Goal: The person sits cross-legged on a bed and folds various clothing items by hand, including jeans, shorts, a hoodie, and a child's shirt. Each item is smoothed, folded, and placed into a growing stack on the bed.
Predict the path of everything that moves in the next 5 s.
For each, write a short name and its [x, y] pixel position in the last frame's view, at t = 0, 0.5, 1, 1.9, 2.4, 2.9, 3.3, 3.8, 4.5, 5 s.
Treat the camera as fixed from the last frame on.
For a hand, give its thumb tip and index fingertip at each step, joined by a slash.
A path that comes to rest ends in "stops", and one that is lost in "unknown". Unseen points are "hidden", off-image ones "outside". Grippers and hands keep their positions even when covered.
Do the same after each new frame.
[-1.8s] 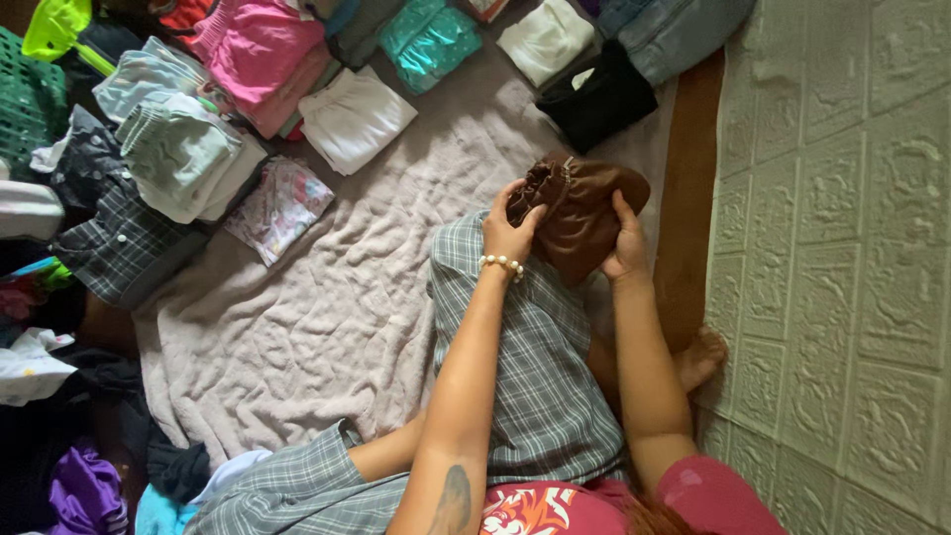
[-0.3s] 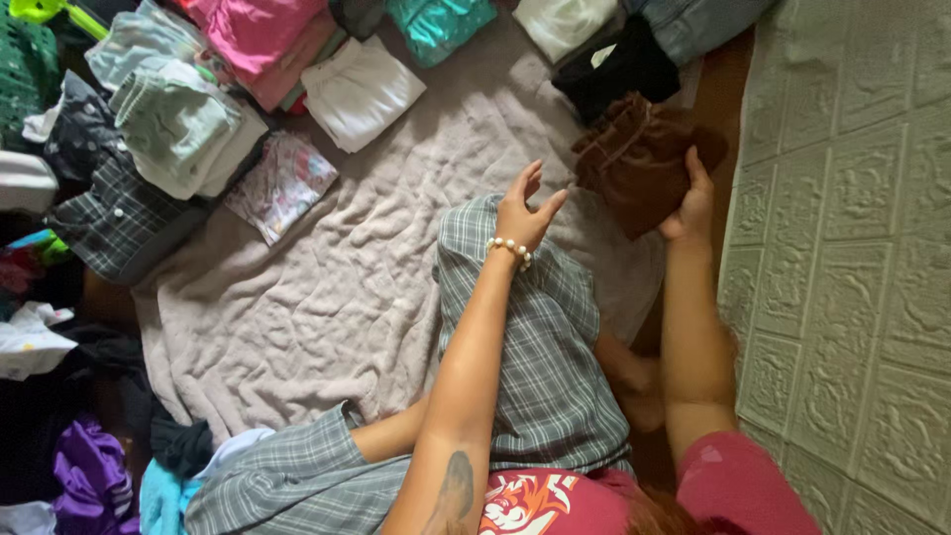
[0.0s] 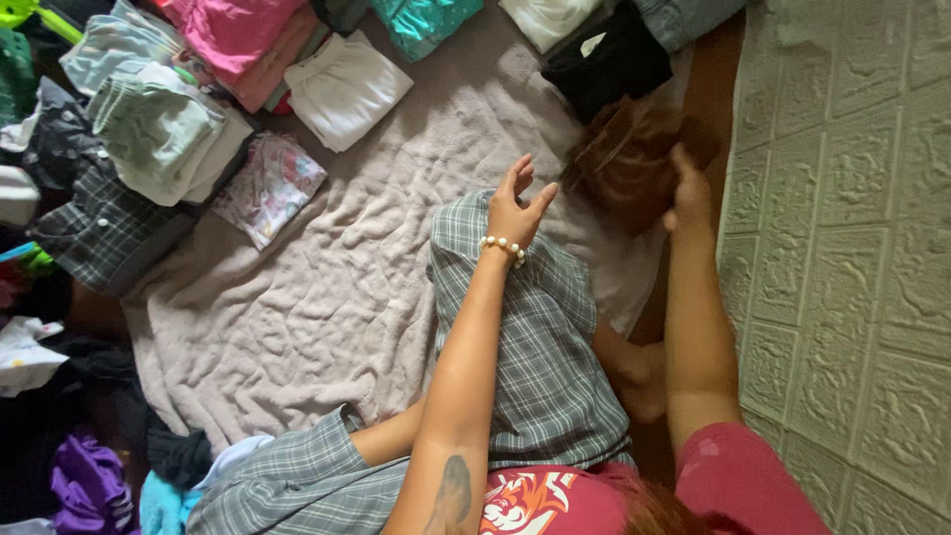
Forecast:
brown folded shorts: [636, 163] [572, 145] stops
teal dotted garment: [423, 21] [423, 21] [423, 21] [442, 50] [625, 129] [649, 158] [647, 146] [618, 150] stops
left hand: [556, 187]/[529, 153] [540, 185]/[521, 158] [447, 193]/[462, 176] [454, 182]/[464, 165] [582, 159]/[575, 136] [602, 191]/[581, 163] [596, 174]/[575, 143] [270, 327]/[256, 309] [197, 469]/[187, 466] [213, 444]/[175, 444]
right hand: [672, 147]/[673, 153] [634, 145]/[693, 113] [461, 33]/[467, 39] [466, 47]/[462, 43] [661, 146]/[644, 124] [663, 173]/[672, 158] [669, 167]/[689, 148] [472, 181]/[479, 131] [326, 275]/[306, 258] [335, 265]/[329, 250]

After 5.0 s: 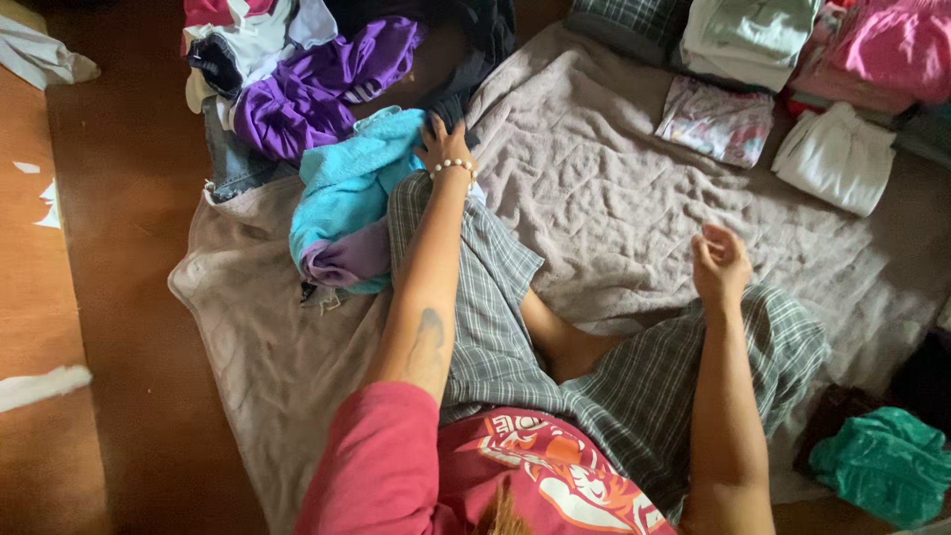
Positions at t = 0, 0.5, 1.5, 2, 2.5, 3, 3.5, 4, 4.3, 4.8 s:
black underwear: [444, 113] [606, 264] [628, 193] [672, 223] [625, 184] [648, 224] [577, 223] [327, 205] [289, 198] [289, 198]
left hand: [465, 152]/[460, 116] [621, 313]/[641, 305] [580, 138]/[580, 132] [646, 121]/[643, 102] unknown
right hand: [699, 238]/[709, 228] [661, 240]/[661, 231] [734, 193]/[724, 202] [773, 223]/[784, 215] [730, 314]/[728, 299] [804, 279]/[808, 270] [591, 263]/[595, 230] [547, 274]/[535, 271] [750, 445]/[678, 504] [708, 256]/[665, 298]

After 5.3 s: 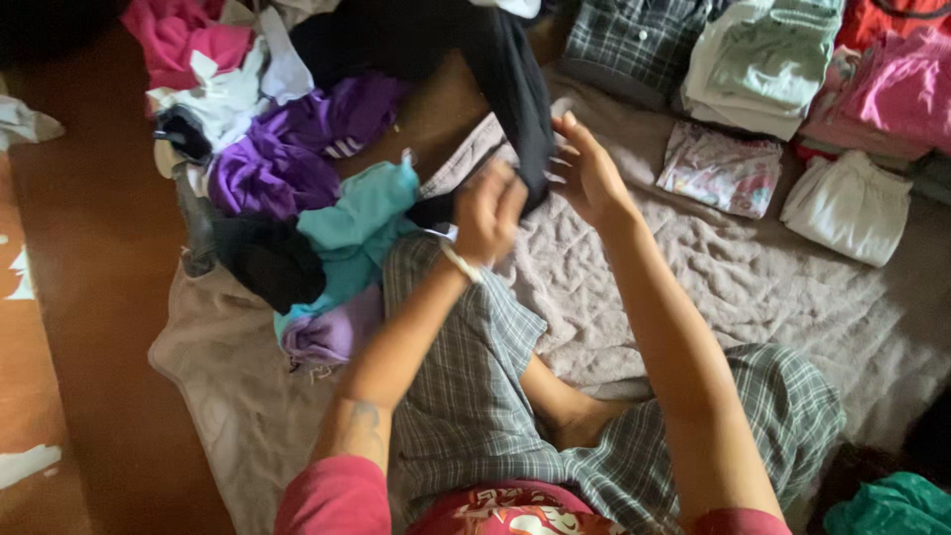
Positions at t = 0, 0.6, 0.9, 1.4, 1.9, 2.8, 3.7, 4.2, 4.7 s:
black jogger pants: [505, 97] [499, 152] [502, 171] hidden hidden [522, 260] [613, 302] [600, 301] [676, 285]
left hand: [517, 181]/[516, 183] [450, 108]/[484, 101] [468, 102]/[466, 65] unknown
right hand: [572, 121]/[544, 126] [495, 267]/[481, 219] [541, 259]/[548, 206] [593, 259]/[589, 224] [610, 231]/[573, 218] [579, 343]/[555, 309] [721, 318]/[726, 282] [622, 264]/[622, 234] outside

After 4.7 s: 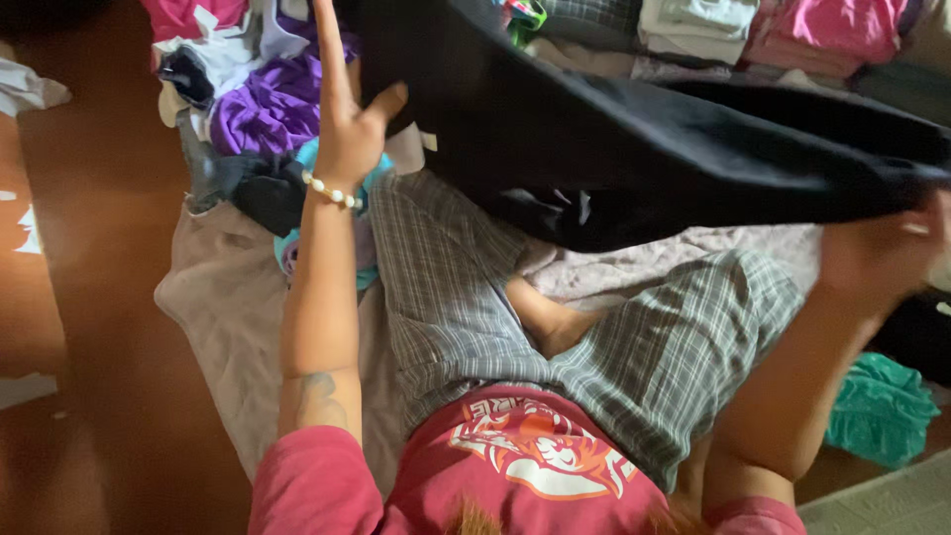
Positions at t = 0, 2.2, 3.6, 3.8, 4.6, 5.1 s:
black jogger pants: [609, 149] [808, 159] [610, 212] [606, 185] [570, 230] [581, 200]
left hand: [400, 92]/outside [341, 24]/outside [434, 139]/[422, 128] [411, 56]/[407, 53] [336, 218]/[349, 177] [295, 187]/[289, 163]

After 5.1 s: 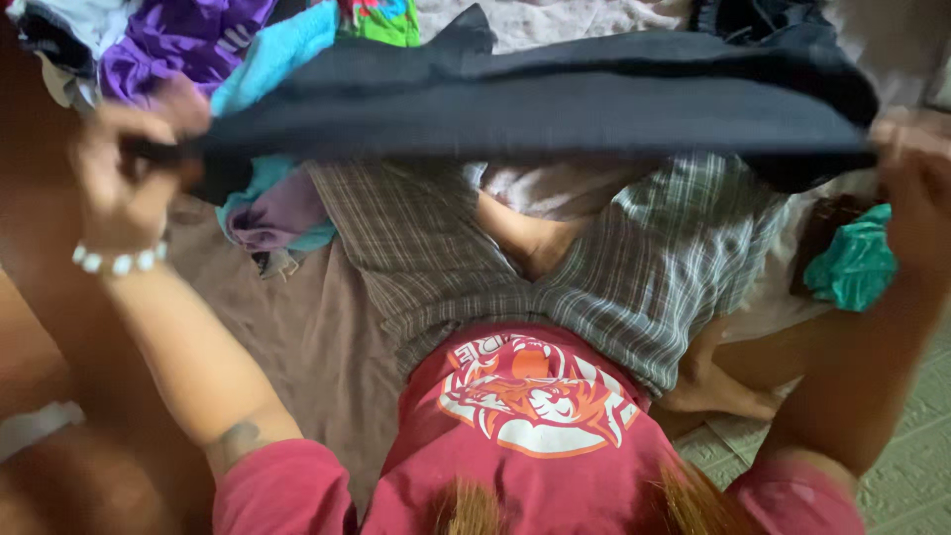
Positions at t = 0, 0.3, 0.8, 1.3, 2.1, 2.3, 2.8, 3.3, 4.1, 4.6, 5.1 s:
black jogger pants: [535, 104] [524, 197] [529, 148] [526, 161] [438, 120] [410, 142] [350, 161] [341, 179] [271, 219] [283, 196] [301, 166]
left hand: [190, 170]/[167, 144] [254, 278]/[237, 260] [310, 86]/[274, 76] [323, 101]/[318, 91] [51, 112]/[4, 74] [10, 179]/[2, 146] outside outside outside outside outside
right hand: [863, 178]/[852, 172] [811, 272]/[804, 269] [735, 88]/[733, 83] [669, 123]/[677, 83] [567, 124]/[568, 90] [522, 106]/[517, 83] [484, 123]/[479, 106] [505, 135]/[499, 120] [351, 146]/[329, 111] [421, 155]/[425, 127] [494, 100]/[506, 95]

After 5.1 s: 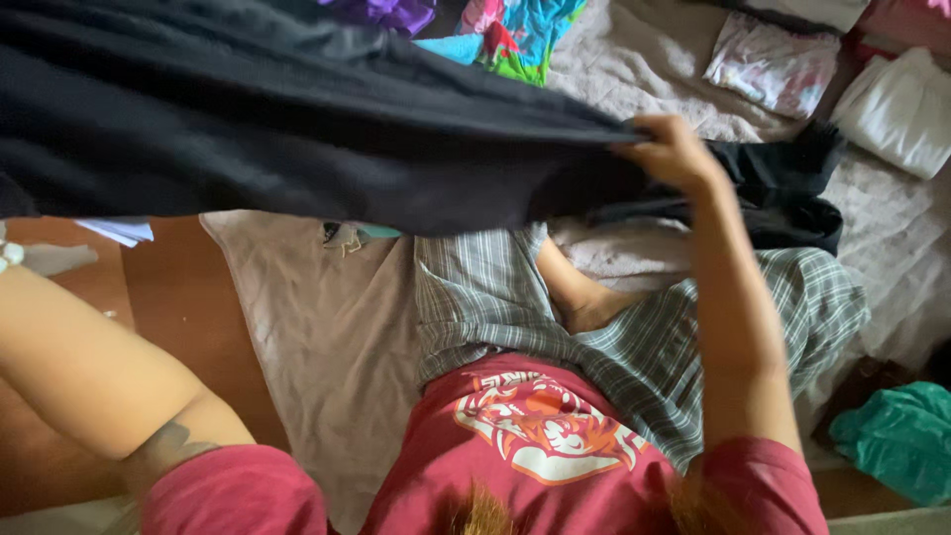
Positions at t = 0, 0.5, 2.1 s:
black jogger pants: [446, 149] [734, 104] [762, 157]
left hand: [107, 80]/[39, 31] outside [688, 127]/[723, 80]
right hand: [618, 149]/[628, 148] [860, 233]/[860, 221] [921, 214]/[945, 203]

